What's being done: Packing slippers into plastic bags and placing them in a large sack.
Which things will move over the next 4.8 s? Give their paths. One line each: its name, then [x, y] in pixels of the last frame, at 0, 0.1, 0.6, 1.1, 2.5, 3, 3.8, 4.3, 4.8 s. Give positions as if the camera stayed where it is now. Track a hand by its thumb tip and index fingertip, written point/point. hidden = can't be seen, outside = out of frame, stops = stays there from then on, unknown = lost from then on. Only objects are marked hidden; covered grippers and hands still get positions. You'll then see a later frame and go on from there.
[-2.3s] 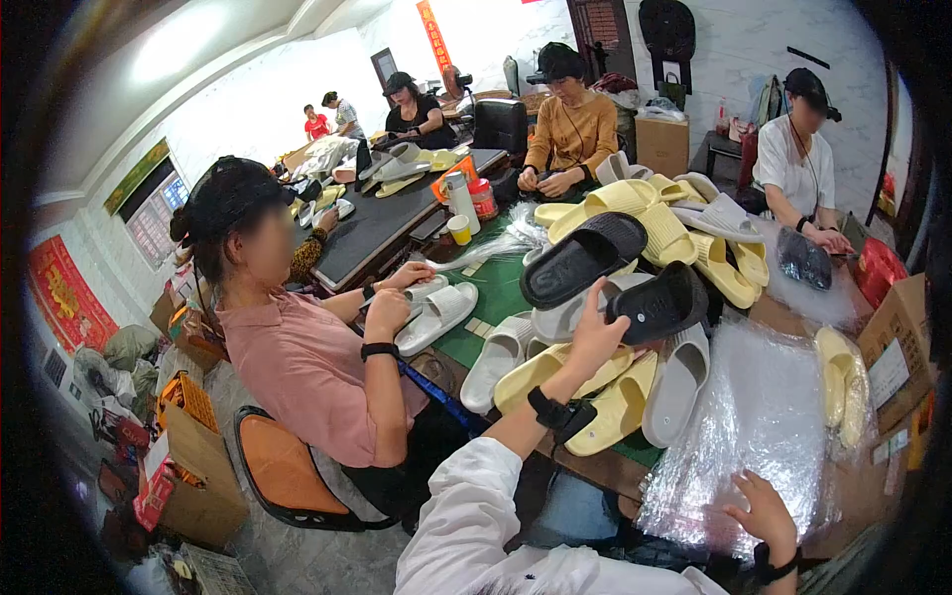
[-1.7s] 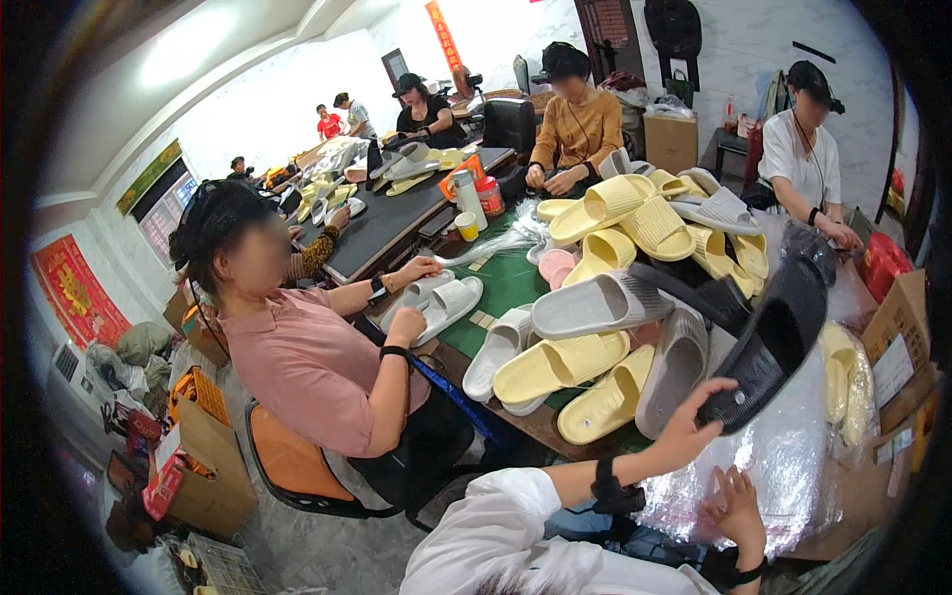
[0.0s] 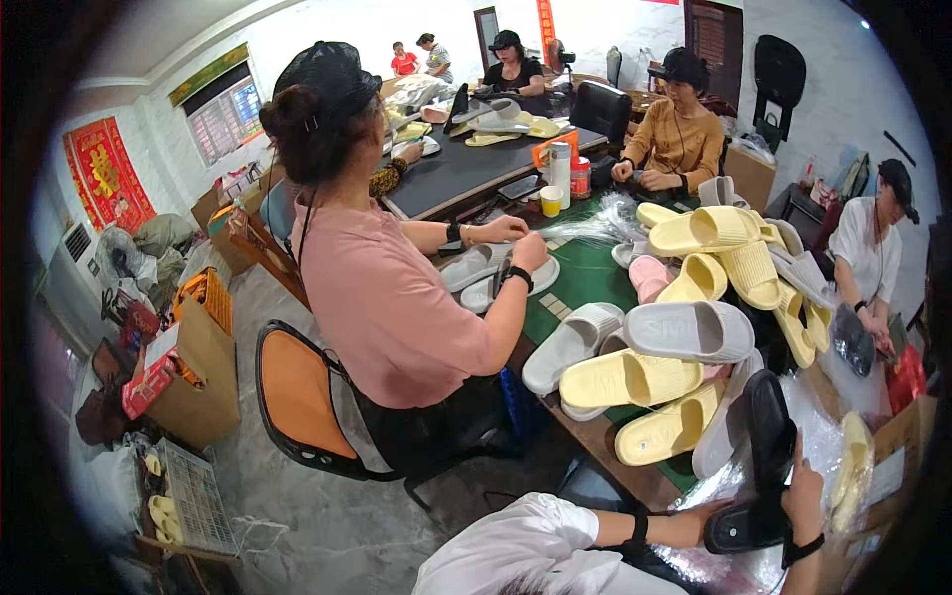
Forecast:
pair of black slippers: [760, 469] [759, 465] [756, 479] [801, 472] [798, 467] [798, 467] [798, 467] [804, 458] [791, 464]
left hand: [715, 538]/[740, 509] [713, 537]/[738, 509] [699, 533]/[725, 510] [693, 533]/[724, 523] [685, 543]/[713, 524] [695, 533]/[724, 522] [696, 543]/[723, 536] [696, 534]/[722, 532] [699, 543]/[724, 526]
right hand: [797, 490]/[803, 436] [794, 486]/[796, 436] [787, 489]/[781, 478] [812, 471]/[807, 458] unknown

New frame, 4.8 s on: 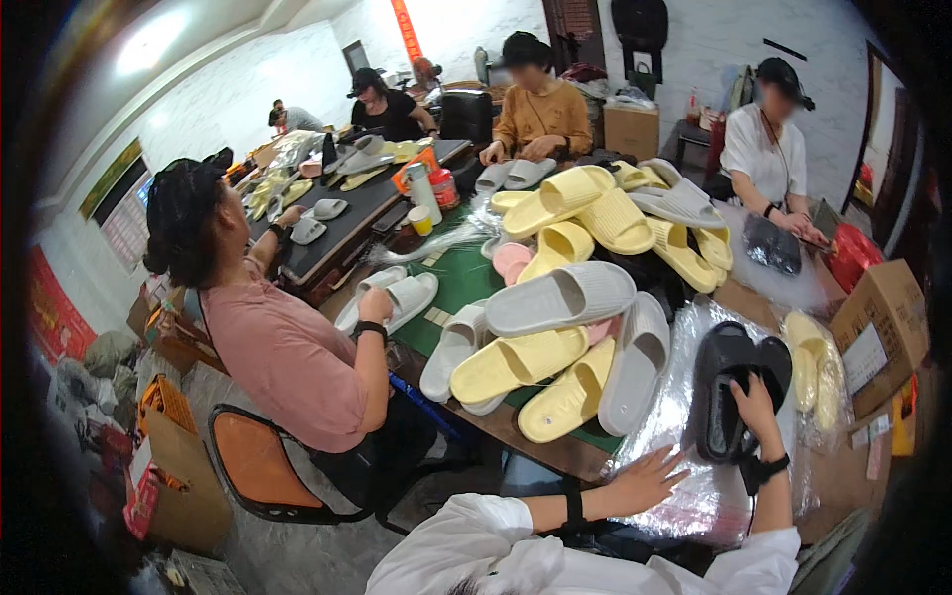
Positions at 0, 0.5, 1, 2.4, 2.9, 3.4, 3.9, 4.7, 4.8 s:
pair of black slippers: [739, 387] [788, 426] [725, 511] [753, 451] [734, 407] [733, 389] [736, 379] [744, 393] [749, 388]
clear plastic bag: [707, 431] [707, 431] [725, 408] [718, 420] [722, 419] [721, 422] [734, 411] [742, 407] [747, 401]
left hand: [667, 494]/[686, 470] [679, 492]/[699, 463] [682, 449]/[713, 416] [699, 484]/[719, 462] [666, 479]/[683, 424] [662, 478]/[680, 431] [678, 465]/[692, 434] [671, 483]/[689, 448] [666, 474]/[681, 439]
right hand: [735, 384]/[752, 374] [798, 462]/[804, 443] [764, 505]/[763, 490] [747, 480]/[775, 461] [717, 417]/[737, 400] [693, 466]/[708, 431] [725, 461]/[745, 431] [755, 449]/[742, 446] [774, 438]/[762, 431]

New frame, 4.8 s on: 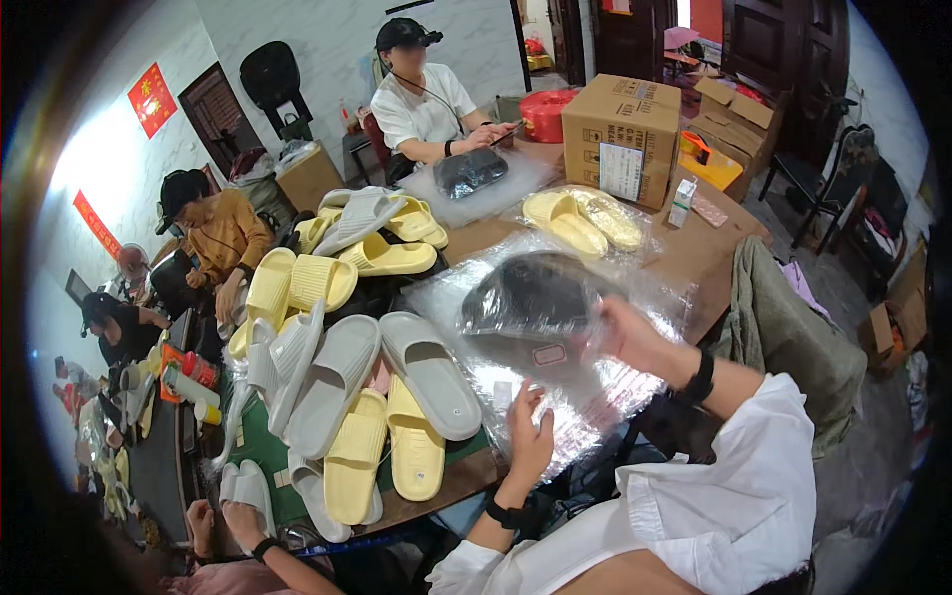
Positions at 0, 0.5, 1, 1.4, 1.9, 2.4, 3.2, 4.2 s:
pair of black slippers: [535, 296] [577, 195] [575, 208] stops
pair of gray slippers: [283, 361] [283, 361] [283, 361] [283, 361] [290, 353] [285, 372] [265, 350] [560, 320]
clear plastic bag: [543, 308] [585, 207] [592, 219] stops
left hand: [550, 411]/[529, 379] [554, 423]/[558, 403] [497, 405]/[488, 387] [363, 410]/[334, 392] [313, 394]/[294, 383] [290, 392]/[288, 398] [275, 356]/[271, 349] [570, 371]/[554, 331]
right hand: [599, 304]/[584, 309] [596, 232]/[581, 247] [549, 407]/[543, 375] stops

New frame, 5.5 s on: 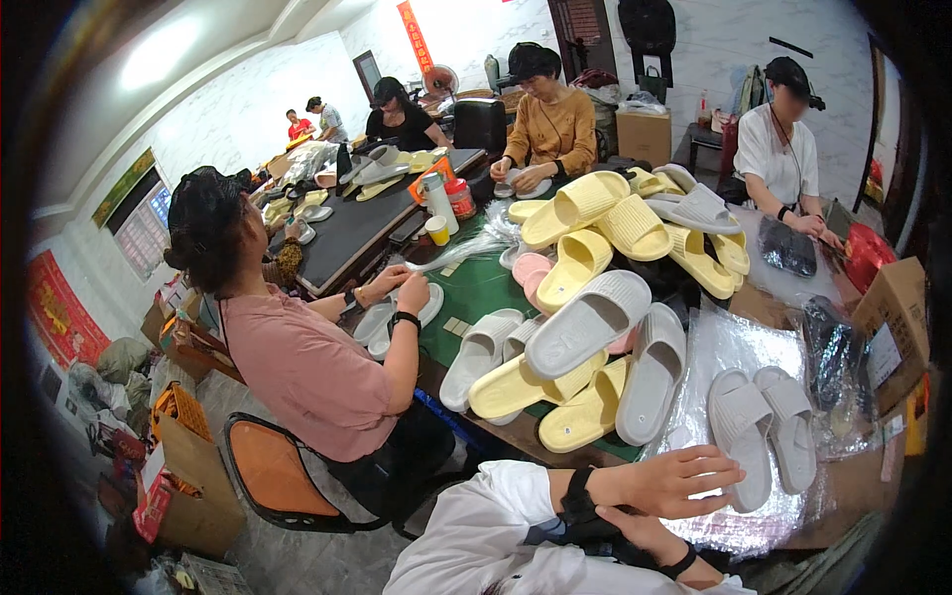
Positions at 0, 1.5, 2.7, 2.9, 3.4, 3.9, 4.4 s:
pair of gray slippers: [760, 433] [760, 433] [761, 430] [763, 430] [768, 420] [783, 504] [717, 532]
left hand: [696, 511]/[723, 494] [696, 559]/[719, 529] [681, 524]/[706, 503] [679, 527]/[705, 504] [684, 518]/[703, 491] [692, 495]/[714, 468] [696, 457]/[715, 436]
right hand: [595, 512]/[594, 491] [706, 453]/[712, 439] [748, 446]/[763, 427] [750, 455]/[771, 436] [763, 436]/[770, 424] [781, 526]/[779, 510] [732, 565]/[723, 557]

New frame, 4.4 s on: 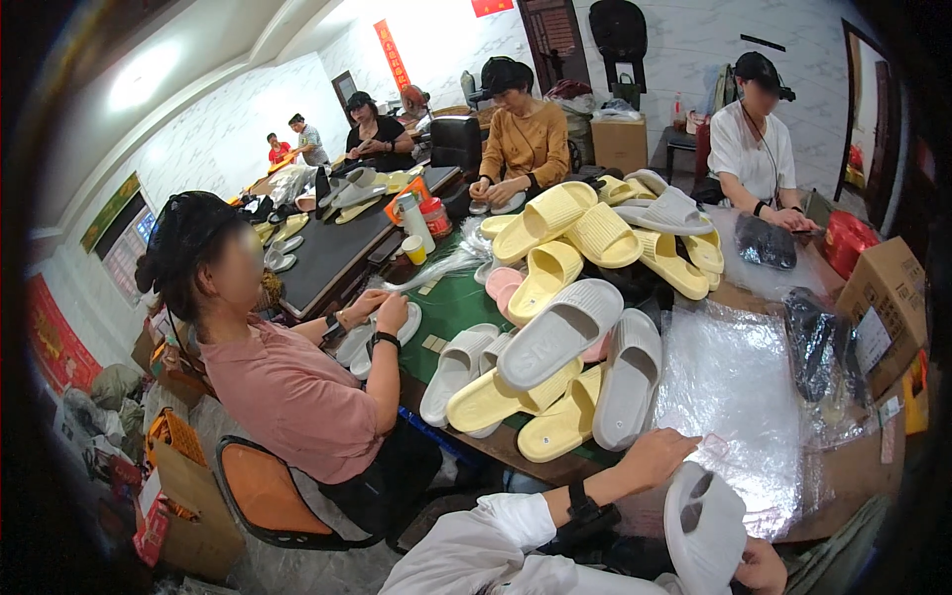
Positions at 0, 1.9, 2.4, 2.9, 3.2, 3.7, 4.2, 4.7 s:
pair of gray slippers: [705, 533] [733, 400] [714, 398] [713, 405] [710, 398] [720, 414] [845, 311] [840, 330]
clear plastic bag: [726, 416] [727, 433] [720, 425] [718, 432] [711, 428] [719, 430] [848, 327] [841, 349]
left hand: [681, 459]/[699, 436] [703, 479]/[704, 468] [688, 463]/[698, 465] [680, 479]/[686, 477] [676, 476]/[686, 467] [682, 503]/[698, 478] [682, 513]/[700, 497] [677, 545]/[701, 543]
right hand: [726, 564]/[716, 557] [719, 420]/[741, 398] [698, 469]/[708, 436] [707, 492]/[715, 473] [659, 532]/[655, 528] [714, 458]/[713, 449] [858, 345]/[844, 337] [836, 382]/[811, 386]

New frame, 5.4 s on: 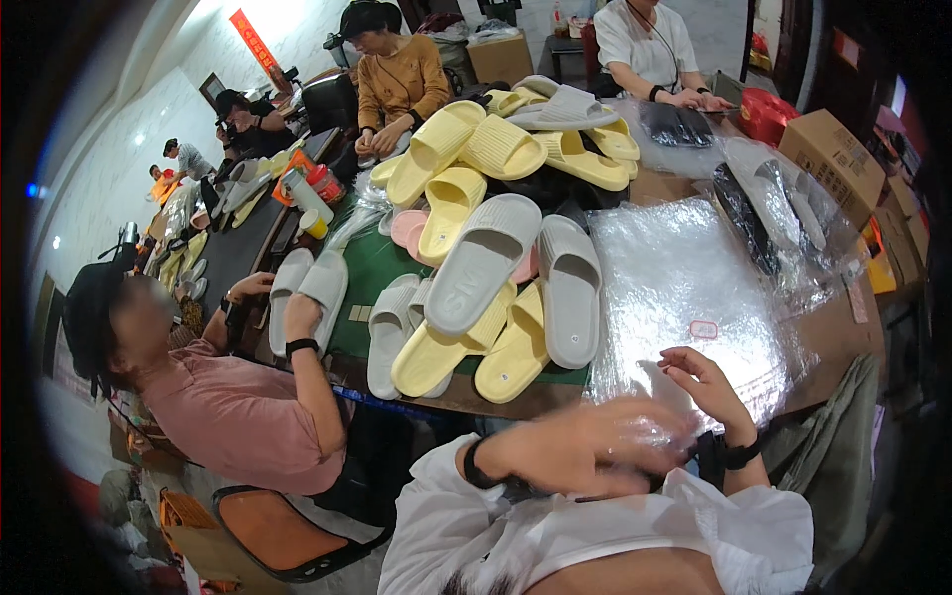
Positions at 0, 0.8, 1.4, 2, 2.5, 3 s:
pair of gray slippers: [527, 277] [543, 279] [684, 298] [683, 302] stops
left hand: [624, 487]/[662, 460] [572, 274]/[557, 252] [698, 313]/[673, 276] [672, 436]/[681, 425] [664, 413]/[684, 381] [671, 414]/[677, 395]

